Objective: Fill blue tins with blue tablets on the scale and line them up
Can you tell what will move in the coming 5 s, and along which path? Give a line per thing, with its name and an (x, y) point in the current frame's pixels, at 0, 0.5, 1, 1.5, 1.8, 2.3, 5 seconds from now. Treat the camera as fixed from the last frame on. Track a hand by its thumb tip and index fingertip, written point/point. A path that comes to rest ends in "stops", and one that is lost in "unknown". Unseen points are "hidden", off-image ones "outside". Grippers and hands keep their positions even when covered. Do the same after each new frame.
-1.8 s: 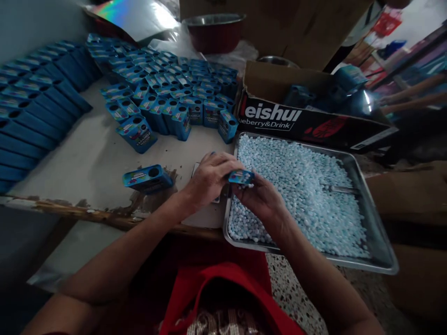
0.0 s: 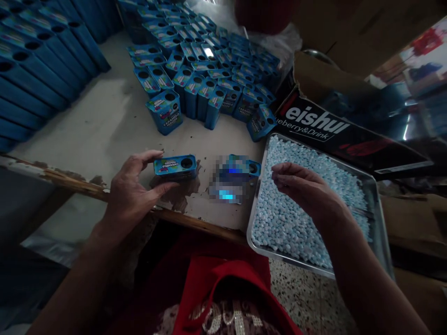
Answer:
blue tin: (240, 170) (240, 170) (264, 180) (268, 180) (262, 178) (192, 132) hidden
blue tin: (175, 167) (244, 172) stops
left hand: (176, 180)/(161, 152) (189, 183)/(182, 166) (250, 173)/(263, 169) (256, 177)/(273, 175) (251, 175)/(265, 171) (209, 156)/(180, 109) (143, 170)/(142, 154)
right hand: (277, 177)/(274, 170) (280, 182)/(276, 180) (281, 173)/(270, 174) (279, 185)/(277, 179) (277, 182)/(274, 178) (254, 185)/(251, 173) (287, 202)/(285, 204)

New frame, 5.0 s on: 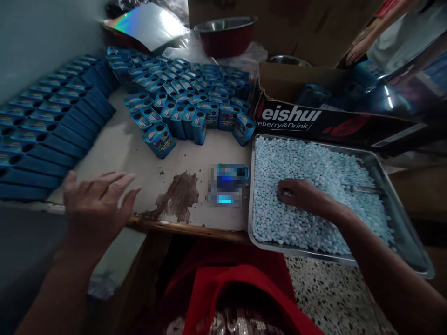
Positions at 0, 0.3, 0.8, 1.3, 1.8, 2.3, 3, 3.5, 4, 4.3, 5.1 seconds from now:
handful of blue tablets: (287, 193) (285, 183) (251, 164) hidden hidden hidden hidden hidden hidden hidden hidden
left hand: (147, 191)/(143, 177) (185, 186)/(187, 176) (172, 189)/(167, 173) (168, 190)/(161, 173) (180, 189)/(178, 176) (199, 190)/(199, 169) (193, 190)/(193, 174) (191, 195)/(190, 184) (191, 193)/(194, 183) (197, 192)/(199, 181) (195, 194)/(198, 184)
right hand: (284, 195)/(282, 197) (278, 190)/(279, 189) (248, 169)/(241, 172) (246, 164)/(243, 163) (272, 182)/(268, 182) (252, 168)/(243, 169) (252, 160)/(245, 162) (268, 181)/(265, 174) (277, 190)/(273, 191) (251, 170)/(251, 167) (261, 199)/(261, 199)

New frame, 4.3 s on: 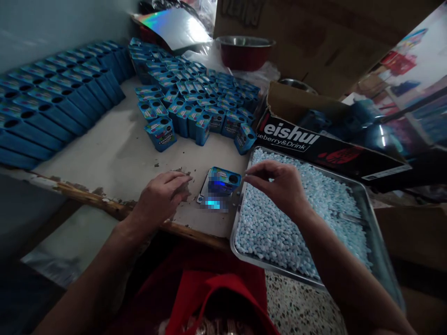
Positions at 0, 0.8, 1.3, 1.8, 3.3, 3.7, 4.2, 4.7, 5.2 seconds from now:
blue tin: (224, 181) (224, 181) (224, 181) (214, 174) hidden hidden hidden hidden hidden
blue tin: (161, 133) (161, 133) (161, 133) (161, 133) (214, 174) (223, 176) stops
handful of blue tablets: hidden hidden hidden hidden hidden hidden (271, 207) (282, 196) (242, 169)
left hand: (187, 190)/(191, 179) (184, 192)/(189, 183) (190, 184)/(195, 174) (210, 175)/(218, 166) (133, 119)/(131, 107) (140, 168)/(147, 149) (159, 192)/(165, 182) (193, 186)/(199, 170) (191, 181)/(194, 168)
right hand: (243, 178)/(244, 175) (249, 209)/(249, 209) (240, 177)/(237, 175) (247, 164)/(246, 164) (223, 174)/(215, 166) (254, 193)/(257, 181) (269, 212)/(262, 210) (277, 194)/(276, 199) (240, 172)/(238, 177)

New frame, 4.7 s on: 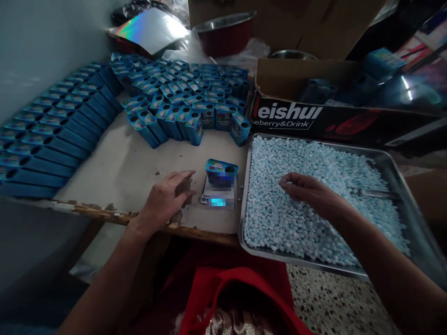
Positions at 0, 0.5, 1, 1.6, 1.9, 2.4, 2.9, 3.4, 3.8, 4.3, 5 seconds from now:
handful of blue tablets: (288, 183) (237, 163) (236, 162) hidden hidden hidden hidden hidden hidden hidden hidden
handful of blue tablets: hidden hidden hidden hidden hidden hidden hidden hidden (275, 182) (240, 159) (282, 150)
left hand: (193, 189)/(196, 172) (190, 184)/(191, 170) (172, 183)/(171, 169) (175, 182)/(175, 173) (206, 164)/(206, 157) (224, 164)/(220, 162) (196, 166)/(194, 162) (187, 176)/(185, 172) (184, 185)/(185, 177) (180, 182)/(181, 170) (173, 186)/(174, 172)
right hand: (281, 183)/(282, 188) (235, 167)/(235, 172) (233, 170)/(226, 168) (276, 157)/(279, 146) (277, 180)/(276, 171) (272, 186)/(272, 185) (231, 167)/(220, 169) (267, 209)/(262, 204) (269, 188)/(271, 189) (230, 170)/(232, 170) (275, 142)/(279, 143)

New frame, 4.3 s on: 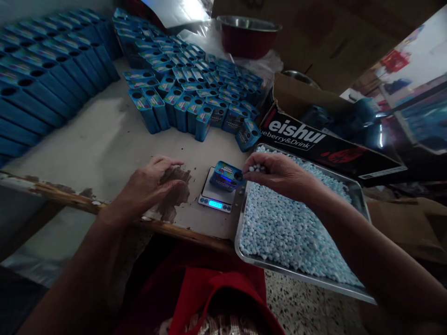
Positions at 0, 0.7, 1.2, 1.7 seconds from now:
handful of blue tablets: (256, 168) (292, 167) hidden hidden
left hand: (183, 179)/(183, 165) (173, 182)/(174, 166) (197, 186)/(197, 162) (206, 185)/(205, 160)
right hand: (244, 177)/(244, 177) (288, 159)/(291, 159) (273, 187)/(267, 187) (259, 171)/(260, 178)

